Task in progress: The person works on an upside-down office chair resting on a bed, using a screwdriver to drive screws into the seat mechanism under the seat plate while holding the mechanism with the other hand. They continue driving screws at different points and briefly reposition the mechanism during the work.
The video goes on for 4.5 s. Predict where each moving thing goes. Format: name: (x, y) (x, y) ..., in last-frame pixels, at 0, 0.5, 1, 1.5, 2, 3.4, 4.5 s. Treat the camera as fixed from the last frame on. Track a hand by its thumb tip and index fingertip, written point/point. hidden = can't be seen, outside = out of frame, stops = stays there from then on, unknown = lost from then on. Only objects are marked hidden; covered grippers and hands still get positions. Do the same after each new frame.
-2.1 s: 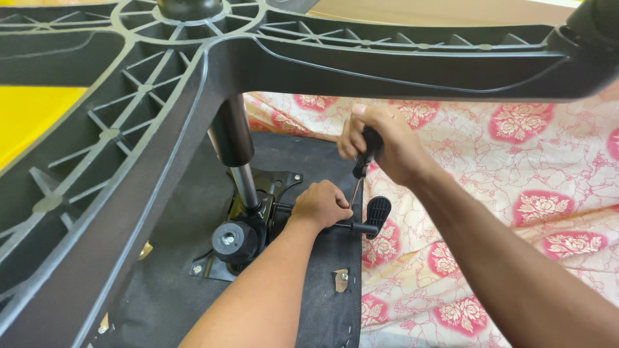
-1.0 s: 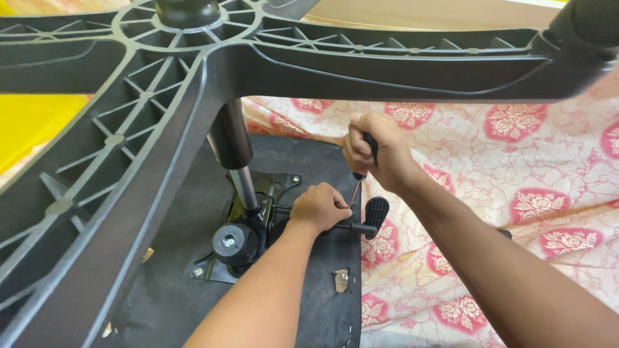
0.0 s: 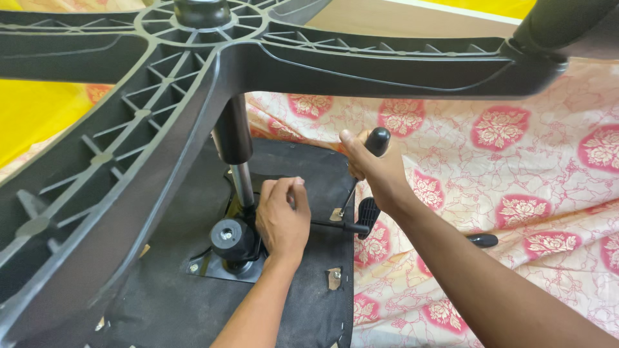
black-handled screwdriver: (364, 164) (399, 162) (380, 208) (378, 206) (378, 205) (319, 140) (304, 138)
black office chair: (234, 142) (234, 142) (231, 133) (230, 126) (228, 126) (239, 142) (239, 142)
left hand: (301, 180)/(300, 183) (258, 160)/(203, 165) (259, 117)/(214, 113) (252, 114)/(220, 114) (249, 113)/(227, 116) (314, 202)/(304, 204) (313, 207)/(300, 192)
right hand: (351, 130)/(364, 155) (363, 155)/(375, 165) (353, 217)/(363, 215) (353, 216)/(364, 213) (354, 218)/(367, 218) (338, 98)/(321, 114) (312, 102)/(302, 110)

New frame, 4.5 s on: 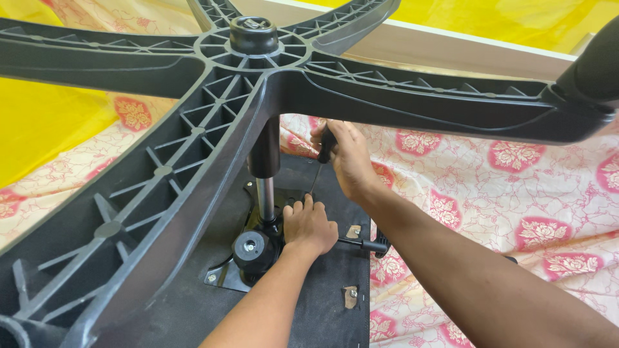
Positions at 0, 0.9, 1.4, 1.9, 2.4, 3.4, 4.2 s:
right hand: (334, 120)/(323, 127) (317, 121)/(315, 125) (319, 119)/(311, 126) (339, 120)/(322, 144) (339, 108)/(318, 120) (334, 108)/(315, 125) (330, 108)/(311, 127)

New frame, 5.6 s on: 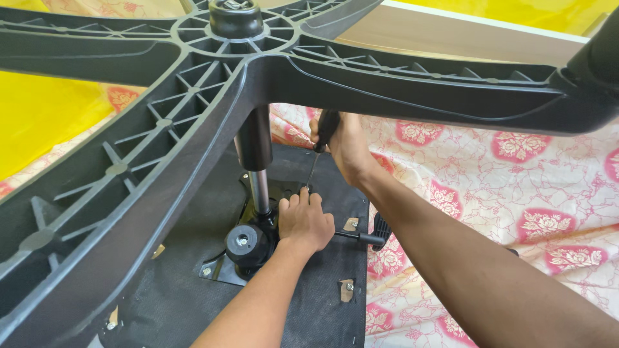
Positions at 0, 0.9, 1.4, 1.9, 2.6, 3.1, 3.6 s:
black-handled screwdriver: (320, 145) (317, 145) (322, 149) (318, 151) (329, 154) (336, 159) (345, 206)
right hand: (339, 99)/(322, 119) (331, 96)/(311, 119) (323, 103)/(318, 117) (318, 109)/(311, 116) (334, 118)/(328, 136) (327, 130)/(329, 152) (325, 217)/(344, 211)

